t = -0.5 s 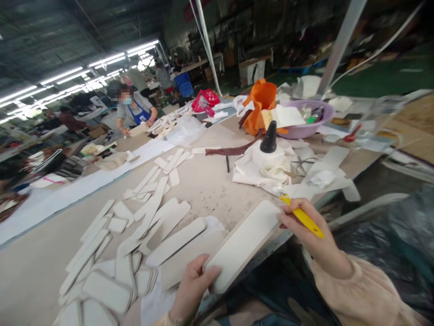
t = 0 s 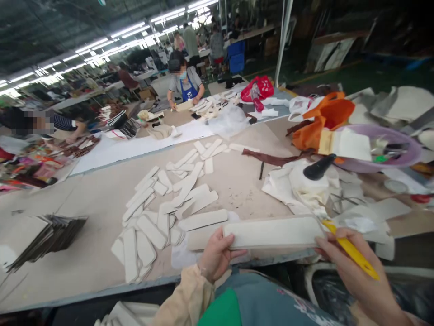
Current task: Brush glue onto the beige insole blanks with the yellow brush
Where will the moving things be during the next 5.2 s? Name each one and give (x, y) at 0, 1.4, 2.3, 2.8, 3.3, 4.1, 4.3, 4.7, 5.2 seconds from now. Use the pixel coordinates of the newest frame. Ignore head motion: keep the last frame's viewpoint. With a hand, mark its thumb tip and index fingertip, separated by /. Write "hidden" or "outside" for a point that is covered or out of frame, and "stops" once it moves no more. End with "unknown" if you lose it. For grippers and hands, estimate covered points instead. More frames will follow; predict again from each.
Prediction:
yellow glue brush: (349, 248) (282, 228) hidden hidden (214, 233) (215, 230) (208, 230) (202, 231) (197, 226)
beige insole blank with white layer: (273, 234) (240, 266) (230, 254) (204, 253) (182, 253) (181, 245) (178, 248) (177, 246) (151, 245)
left hand: (234, 231)/(238, 225) (187, 309)/(192, 287) (175, 278)/(183, 265) outside/(51, 320) (155, 267)/(163, 257) (146, 256)/(152, 246) (156, 254)/(158, 246) (152, 251)/(155, 245) (133, 247)/(135, 242)
right hand: (323, 242)/(338, 237) (267, 234)/(272, 228) unknown

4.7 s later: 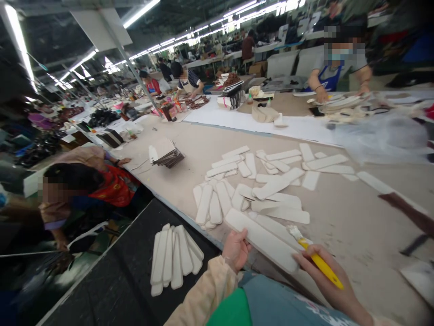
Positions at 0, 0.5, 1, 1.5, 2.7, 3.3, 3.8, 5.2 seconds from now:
yellow glue brush: (319, 262) (307, 248) (363, 294) (358, 315) (288, 259) (360, 315) (299, 266) (353, 309)
beige insole blank with white layer: (262, 240) (232, 216) (211, 202) stops
left hand: (248, 229)/(247, 224) (224, 208)/(223, 204) (210, 193)/(207, 187) (259, 255)/(260, 230) (260, 253)/(265, 233) stops
right hand: (298, 257)/(307, 257) (291, 242)/(298, 243) (337, 282)/(346, 285) (339, 305)/(342, 305) (282, 256)/(280, 258) (345, 301)/(341, 305) (291, 263)/(289, 266) (336, 296)/(332, 298)

